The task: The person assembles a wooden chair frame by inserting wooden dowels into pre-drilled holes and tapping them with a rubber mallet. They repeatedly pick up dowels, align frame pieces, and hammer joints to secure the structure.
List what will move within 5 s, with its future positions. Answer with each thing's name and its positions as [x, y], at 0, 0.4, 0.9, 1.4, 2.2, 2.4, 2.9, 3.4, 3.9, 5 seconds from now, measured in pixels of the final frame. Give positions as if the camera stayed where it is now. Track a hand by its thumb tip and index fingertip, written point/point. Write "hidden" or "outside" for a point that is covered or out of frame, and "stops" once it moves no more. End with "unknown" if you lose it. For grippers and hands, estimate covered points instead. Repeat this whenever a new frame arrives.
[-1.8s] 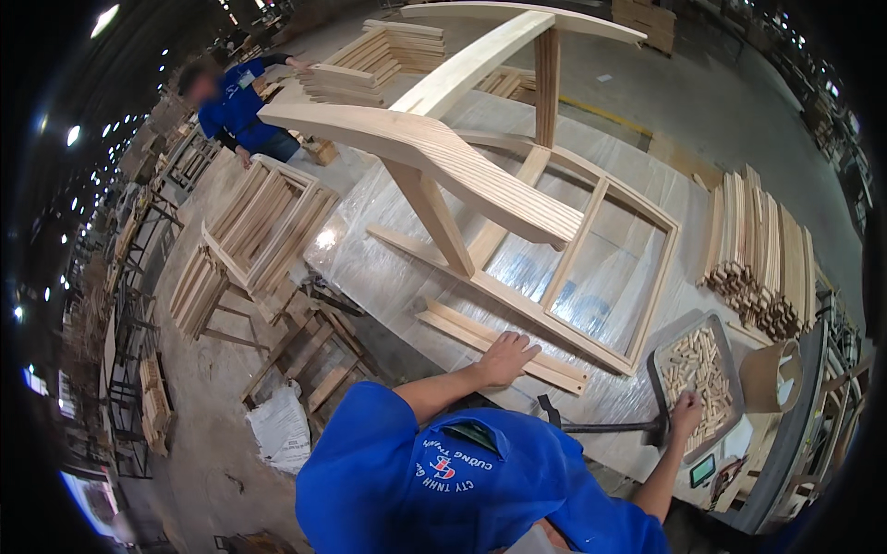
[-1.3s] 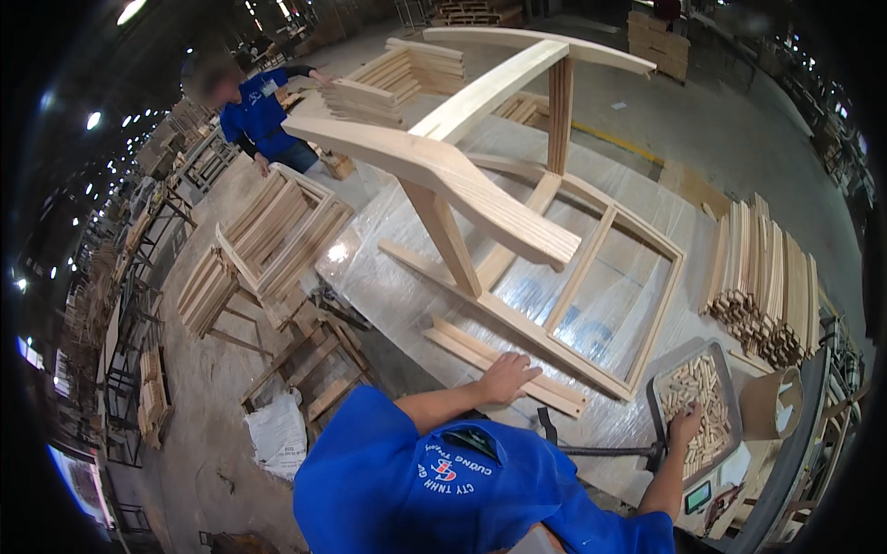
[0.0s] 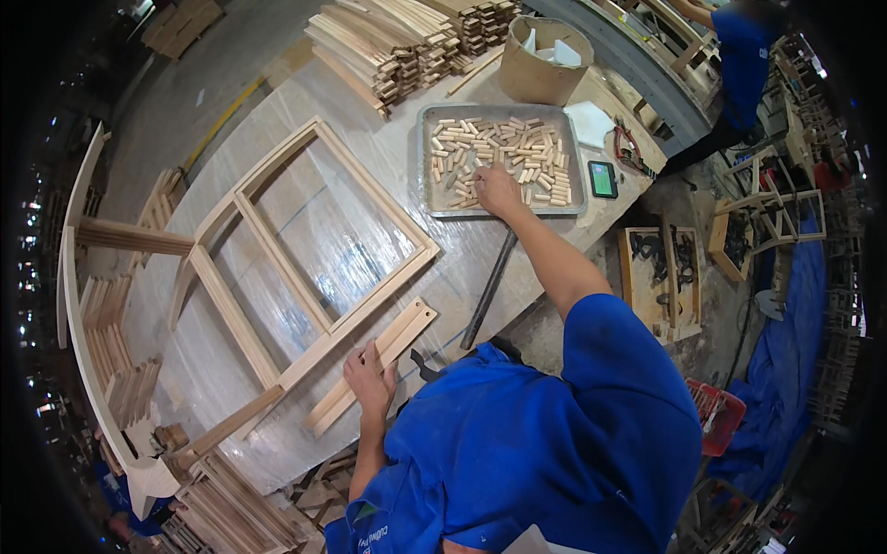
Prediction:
small wooden dowel: [478, 176] [485, 201] [426, 294] [421, 288] [435, 306] stops
small wooden dowel: hidden hidden hidden hidden hidden [494, 179] [483, 285] [454, 368] [438, 363] [422, 341]
left hand: [392, 364]/[372, 338] [397, 359]/[376, 334] [399, 356]/[380, 330] [399, 356]/[380, 330] [398, 356]/[379, 328] [399, 356]/[379, 328] [402, 354]/[383, 325] [415, 353]/[401, 324] [420, 347]/[404, 319] [422, 350]/[408, 321]
right hand: [477, 182]/[477, 176] [482, 203]/[483, 198] [434, 292]/[432, 288] [433, 300]/[428, 293] [486, 189]/[490, 188] [486, 175]/[489, 174] [473, 284]/[473, 284] [460, 351]/[460, 344] [452, 343]/[455, 336] [451, 332]/[454, 328]

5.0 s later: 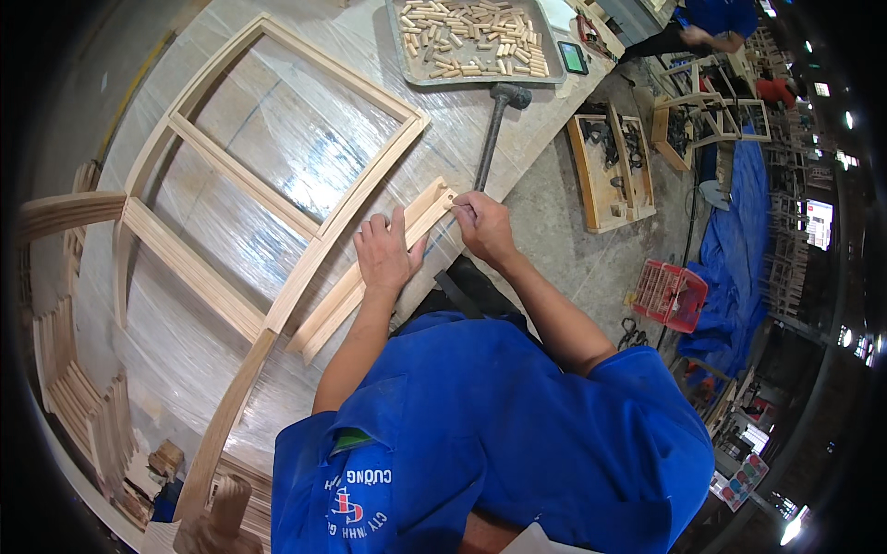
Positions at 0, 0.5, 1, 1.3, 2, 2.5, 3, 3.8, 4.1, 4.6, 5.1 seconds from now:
black rubber mallet: [493, 129] [493, 129] [493, 129] [488, 136] [499, 209] [470, 203] [477, 184] [491, 115] [502, 113] stops
curved wooden rail: [381, 274] [377, 272] [379, 273] [372, 273] [379, 276] [374, 272] [376, 271] [365, 289] [357, 309] [327, 361] [317, 373]
left hand: [422, 240]/[401, 208] [423, 240]/[402, 208] [425, 237]/[402, 205] [416, 235]/[388, 206] [419, 233]/[394, 204] [420, 232]/[395, 201] [421, 231]/[398, 200] [398, 257]/[367, 232] [388, 275]/[353, 255] [357, 325]/[323, 307] [321, 376]/[298, 374]
right hand: [458, 208]/[459, 203] [458, 200]/[456, 198] [487, 150]/[498, 146] [481, 129]/[488, 125] [488, 216]/[492, 195] [468, 214]/[478, 208] [469, 191]/[478, 188] [487, 121]/[485, 110] [497, 136]/[493, 113] [506, 216]/[505, 196] [472, 279]/[472, 261]

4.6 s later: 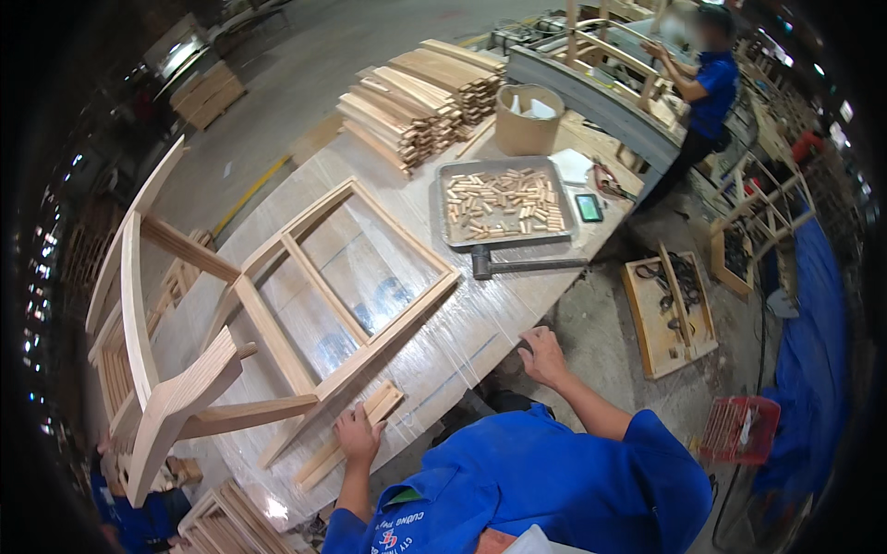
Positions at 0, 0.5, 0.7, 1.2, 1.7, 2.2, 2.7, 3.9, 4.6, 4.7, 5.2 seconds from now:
wooden chair frame: [270, 337] [270, 337] [270, 337] [270, 337] [270, 337] [270, 337] [270, 337] [245, 336] [225, 339] [234, 359] [225, 366]
curved wooden rail: [353, 440] [345, 452] [349, 452] [329, 464] [341, 442] [366, 401] [395, 332] [333, 343] [339, 353] [324, 351] [321, 341]
left hand: [386, 423]/[362, 401] [348, 456]/[329, 446] [351, 459]/[334, 451] [336, 476]/[324, 463] [362, 444]/[350, 432] [374, 425]/[372, 413] [239, 381]/[179, 350] [282, 365]/[212, 336] [287, 364]/[217, 330] [277, 374]/[207, 342] [288, 370]/[206, 335]
right hand: [519, 353]/[518, 335] [489, 405]/[490, 390] [474, 417]/[475, 404] [420, 422]/[410, 409] [385, 428]/[356, 415] [388, 411]/[374, 393] [367, 355]/[376, 354] [308, 344]/[312, 344] [310, 356]/[311, 352] [304, 369]/[316, 368] [299, 366]/[301, 356]

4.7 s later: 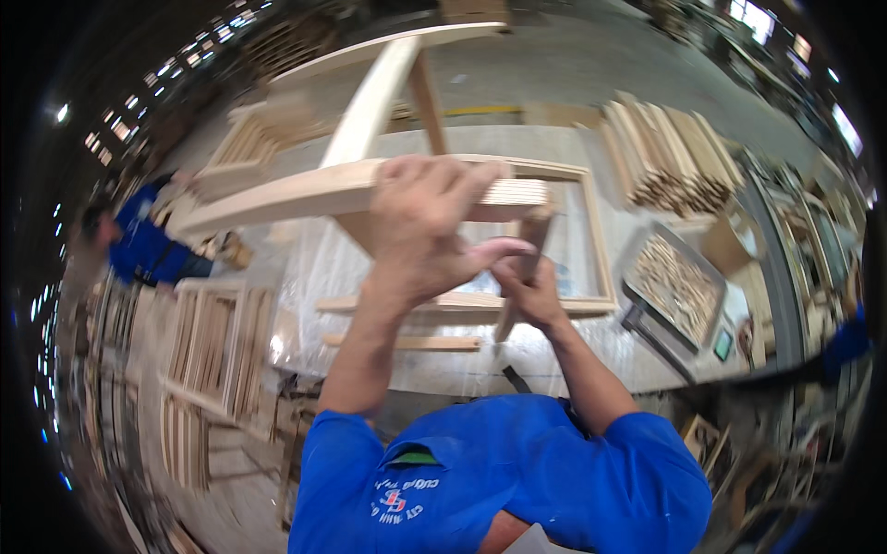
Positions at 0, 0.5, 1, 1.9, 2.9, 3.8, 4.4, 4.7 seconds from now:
wooden chair frame: [423, 208] [423, 205] [418, 224] [456, 223] [472, 222] [456, 211] [451, 213] [442, 224]
curved wooden rail: [521, 270] [526, 261] [525, 287] [517, 277] [468, 293] [479, 289] [490, 271] [512, 270]
left hand: [517, 249]/[497, 171] [527, 255]/[507, 168] [561, 226]/[515, 167] [520, 300]/[473, 256] [520, 293]/[518, 303] [518, 299]/[516, 306] [524, 278]/[523, 286] [531, 257]/[529, 261]
right hand: [494, 267]/[500, 275] [493, 261]/[499, 256] [511, 258]/[513, 258] [515, 323]/[525, 254] [513, 332]/[528, 294] [511, 333]/[528, 296] [515, 329]/[529, 293] [619, 337]/[635, 324]

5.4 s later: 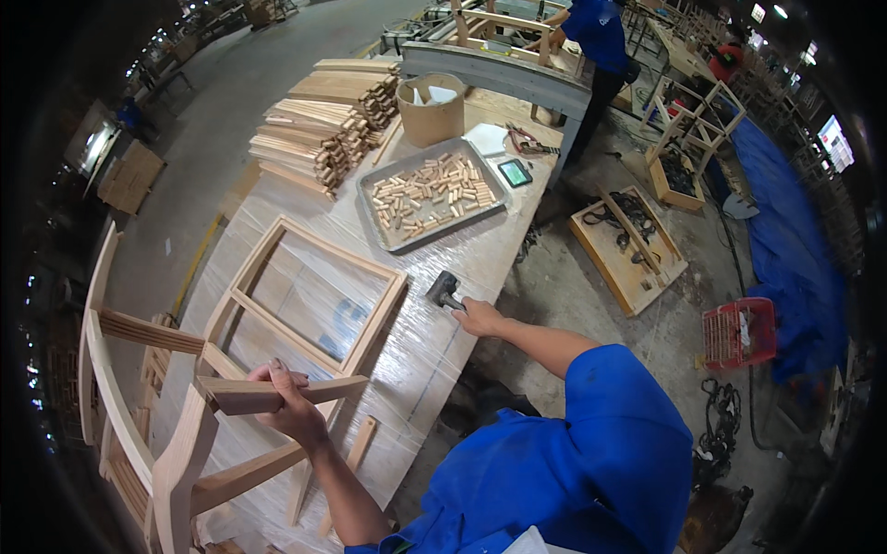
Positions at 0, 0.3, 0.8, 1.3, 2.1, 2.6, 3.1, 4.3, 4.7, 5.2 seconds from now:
black rubber mallet: [457, 303] [477, 329] [484, 382] [408, 352] [444, 379] [389, 347] [204, 332] [441, 280] [466, 301] [442, 284]
curved wooden rail: [284, 395] [288, 389] [287, 364] [274, 358] [279, 353] [272, 339] [277, 329] [281, 347] [234, 411] [284, 402]
left hand: [274, 362]/[281, 371] [283, 353]/[295, 368] [292, 337]/[303, 356] [283, 329]/[297, 352] [287, 330]/[298, 360] [278, 323]/[282, 335] [282, 317]/[288, 330] [295, 342]/[283, 344] [241, 500]/[216, 454] [122, 372]/[111, 376]
right hand: [453, 312]/[463, 306] [476, 339]/[487, 332] [478, 392]/[489, 377] [414, 370]/[414, 356] [457, 405]/[451, 388] [398, 365]/[409, 356] unknown

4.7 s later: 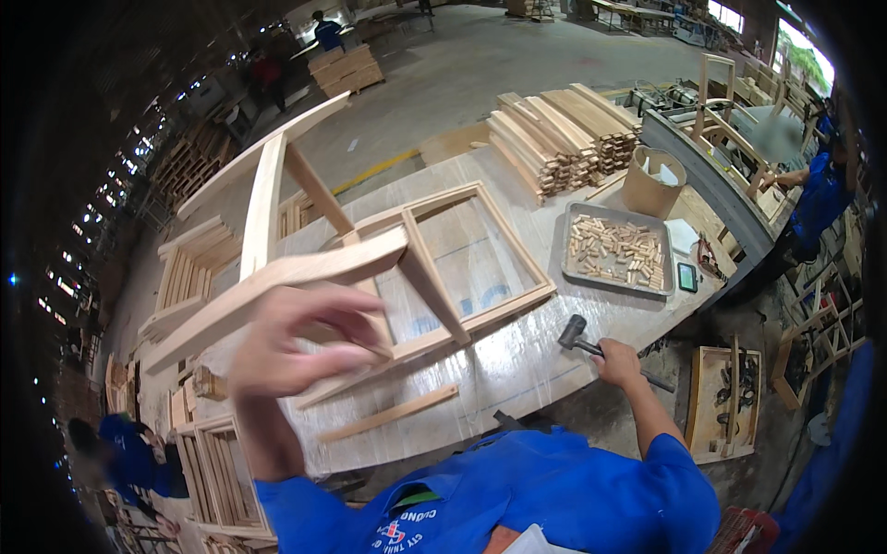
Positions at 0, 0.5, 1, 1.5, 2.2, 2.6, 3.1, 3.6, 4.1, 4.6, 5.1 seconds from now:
black rubber mallet: [596, 349] [588, 325] stops
wooden chair frame: [360, 270] [377, 260] [372, 258] [368, 187] [389, 213] [393, 235] [380, 233] [364, 251] stops
curved wooden rail: [434, 291] [406, 326] [393, 333] [317, 274] [337, 265] [315, 277] [294, 256] [252, 305] stops
curved wooden rail: [389, 414] [389, 414] [389, 414] [389, 414] [389, 414] [389, 414] [375, 432] [304, 534] [270, 484] [432, 321] [500, 233]
left hand: [367, 358]/[381, 310] [282, 200]/[265, 196] [258, 202]/[257, 181] [244, 113]/[261, 78] [330, 110]/[329, 92] [370, 338]/[361, 330] [378, 439]/[373, 430] [312, 537]/[298, 530] [276, 496]/[266, 472] [408, 342]/[408, 323] [513, 266]/[509, 252]
right hand: [592, 358]/[600, 351] [557, 294]/[563, 288] [521, 286]/[531, 290] [489, 309]/[485, 315] [470, 372]/[466, 382] [474, 359]/[474, 366] [469, 344]/[466, 356] [382, 398]/[384, 413] [367, 439]/[379, 442] [460, 343]/[450, 311] [486, 253]/[498, 240]

